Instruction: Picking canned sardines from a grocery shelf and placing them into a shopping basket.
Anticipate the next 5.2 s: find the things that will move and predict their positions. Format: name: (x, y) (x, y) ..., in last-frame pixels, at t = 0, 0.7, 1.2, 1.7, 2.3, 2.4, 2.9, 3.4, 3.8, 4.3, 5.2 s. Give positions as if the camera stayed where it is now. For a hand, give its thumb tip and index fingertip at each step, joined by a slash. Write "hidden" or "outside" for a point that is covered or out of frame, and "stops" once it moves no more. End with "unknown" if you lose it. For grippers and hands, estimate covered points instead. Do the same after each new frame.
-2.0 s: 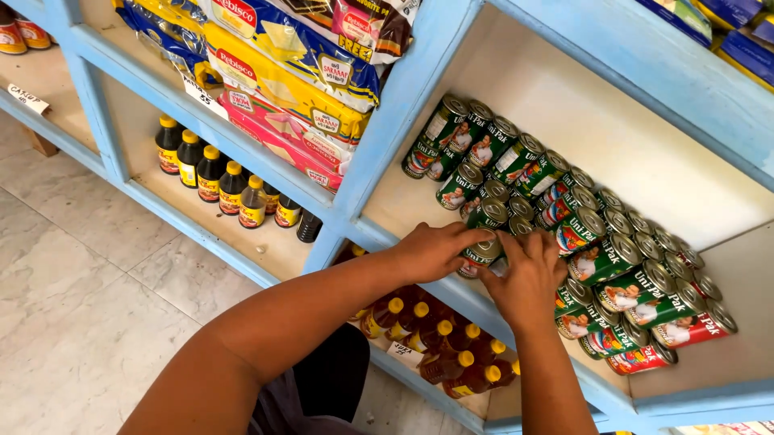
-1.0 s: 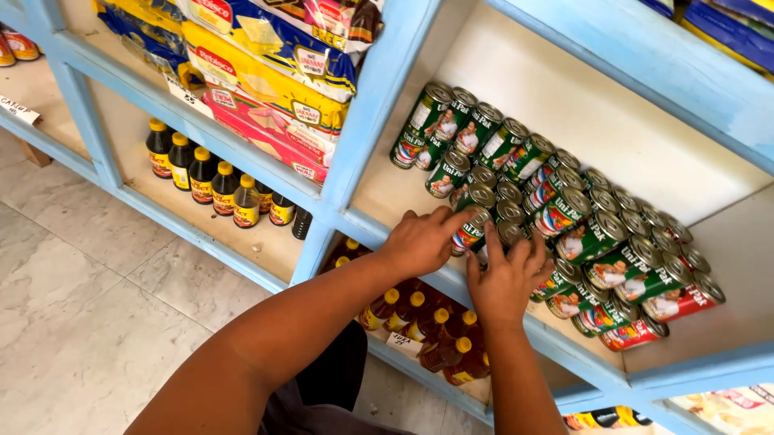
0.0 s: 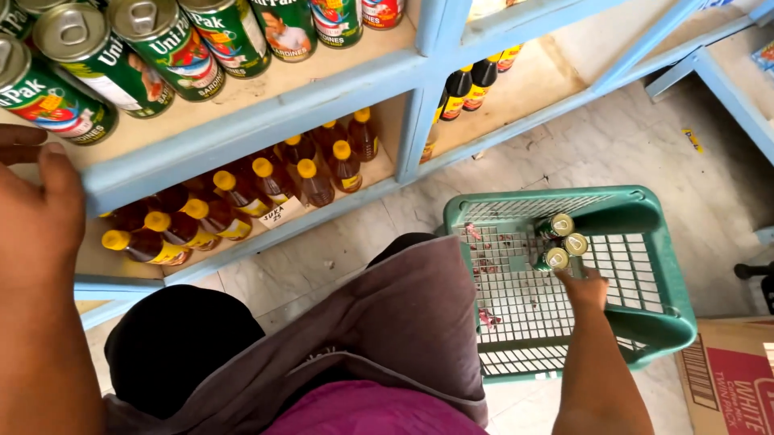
green Uni-Pak sardine can: (553, 260) (544, 263) (515, 238) (193, 323) outside outside outside outside outside outside outside
left hand: (50, 169)/(41, 155) (47, 184)/(58, 163) (176, 224)/(184, 203) (255, 314)/(239, 240) (99, 297)/(36, 249) (76, 290)/(3, 243) outside outside outside outside outside
right hand: (557, 272)/(584, 269) (529, 266)/(559, 256) (512, 253)/(532, 227) (299, 276)/(272, 227) (138, 263)/(92, 231) (121, 262)/(63, 233) outside outside (34, 125)/outside (46, 133)/outside (39, 125)/outside

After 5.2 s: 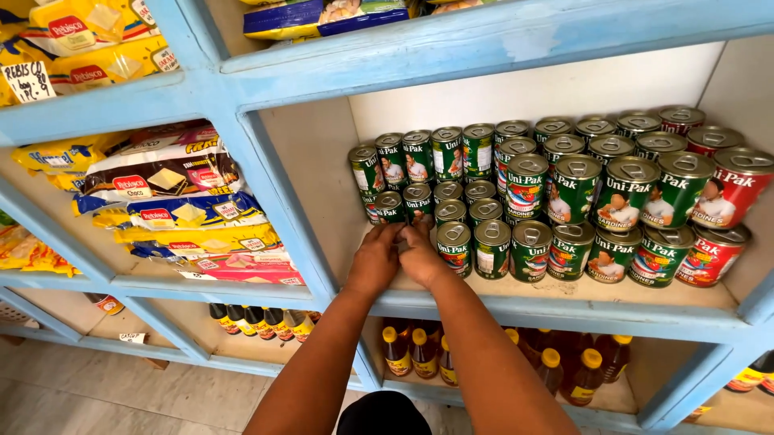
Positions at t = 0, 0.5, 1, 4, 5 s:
green Uni-Pak sardine can: hidden hidden outside hidden (408, 280)
left hand: (392, 250)/(400, 221) (394, 250)/(399, 230) (385, 241)/(390, 233) (420, 247)/(428, 237) (421, 303)/(420, 258)
right hand: (401, 253)/(390, 232) (398, 262)/(391, 244) (433, 366)/(423, 329) unknown

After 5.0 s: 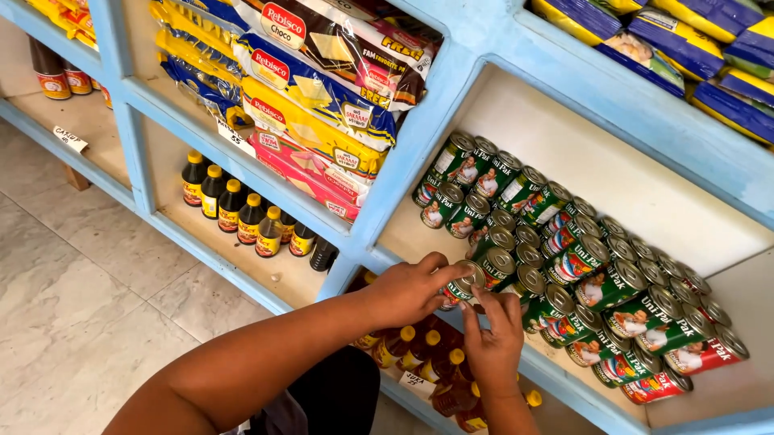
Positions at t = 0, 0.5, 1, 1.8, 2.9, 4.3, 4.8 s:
green Uni-Pak sardine can: (461, 284) (461, 279) (532, 219) (544, 213) (535, 203) stops
left hand: (440, 303)/(469, 267) (447, 302)/(468, 266) (516, 237)/(538, 204) (526, 224)/(550, 196) (492, 225)/(528, 208) (395, 229)/(400, 227) (437, 246)/(445, 241)
right hand: (464, 307)/(474, 287) (465, 300)/(471, 289) (542, 239)/(549, 224) (562, 224)/(562, 214) (550, 223)/(558, 207) outside unknown

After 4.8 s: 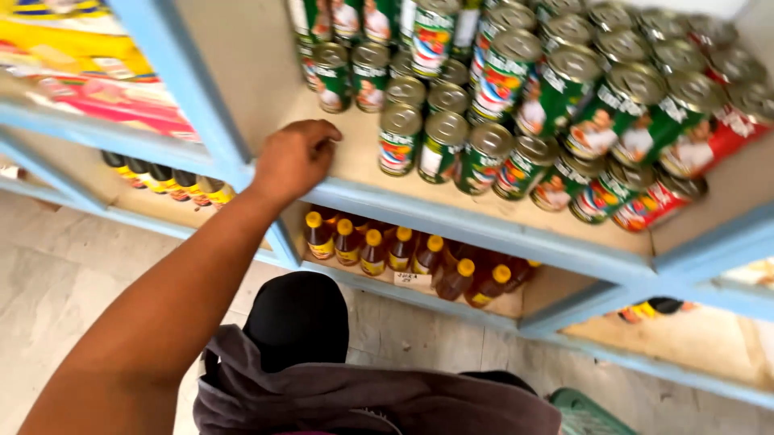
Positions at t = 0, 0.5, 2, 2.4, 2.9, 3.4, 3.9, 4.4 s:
green Uni-Pak sardine can: hidden hidden (358, 93) (382, 29) (392, 19) (394, 30) stops
left hand: (326, 144)/(335, 134) (329, 158)/(339, 149) (337, 123)/(330, 67) (358, 58)/(360, 3) (369, 52)/(374, 2) (371, 50)/(375, 6) (358, 130)/(361, 91) (383, 165)/(388, 105)

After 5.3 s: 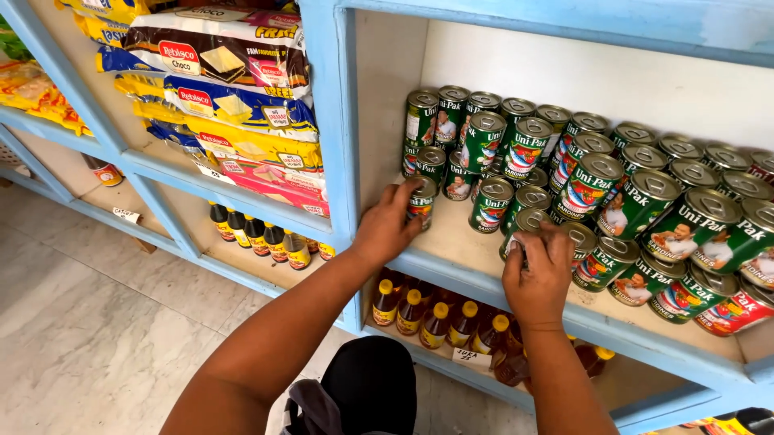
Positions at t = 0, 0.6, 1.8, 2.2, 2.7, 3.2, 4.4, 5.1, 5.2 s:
green Uni-Pak sardine can: (418, 202) (444, 136) stops
green Uni-Pak sardine can: (524, 230) (524, 230) (524, 230) (524, 230) (524, 230) (511, 225) (507, 223) (496, 230) (499, 229)
left hand: (422, 223)/(419, 181) (448, 160)/(443, 117) (464, 198)/(483, 162) (471, 209)/(488, 185) (494, 240)/(506, 201) (496, 244)/(499, 194) (492, 253)/(500, 196) (491, 245)/(496, 200) (490, 245)/(497, 200)
right hand: (516, 246)/(517, 235) (519, 246)/(520, 237) (512, 243)/(514, 236) (534, 245)/(533, 232) (532, 244)/(533, 228) (527, 239)/(529, 227) (501, 241)/(524, 215) (507, 248)/(509, 212) (508, 248)/(511, 211)

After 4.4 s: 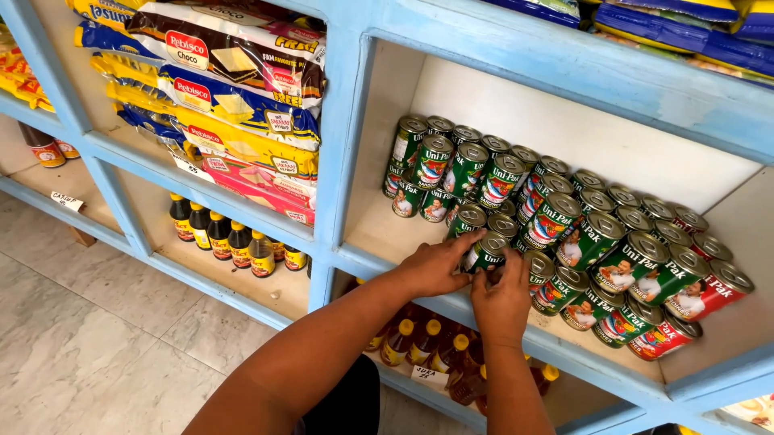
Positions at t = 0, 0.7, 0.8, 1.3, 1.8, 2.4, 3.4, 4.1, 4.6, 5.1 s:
green Uni-Pak sardine can: (485, 254) (477, 260) (479, 259) (455, 242) (438, 215) stops
green Uni-Pak sardine can: (536, 271) (536, 271) (536, 271) (536, 271) (536, 271) (533, 269) (523, 261) (497, 254) (455, 248) (421, 218)
left hand: (470, 281)/(481, 228) (471, 274)/(480, 232) (470, 274)/(480, 232) (455, 259)/(453, 222) (438, 230)/(436, 195) (432, 233)/(438, 194) (431, 233)/(436, 200) (430, 234)/(436, 201) (441, 266)/(442, 225) (422, 242)/(406, 197)
right hand: (480, 271)/(504, 248) (486, 278)/(490, 245) (485, 278)/(492, 244) (481, 281)/(488, 250) (481, 282)/(483, 256) (504, 283)/(516, 264) (521, 282)/(543, 255) (485, 272)/(516, 262) (464, 285)/(473, 251) (466, 285)/(460, 265)

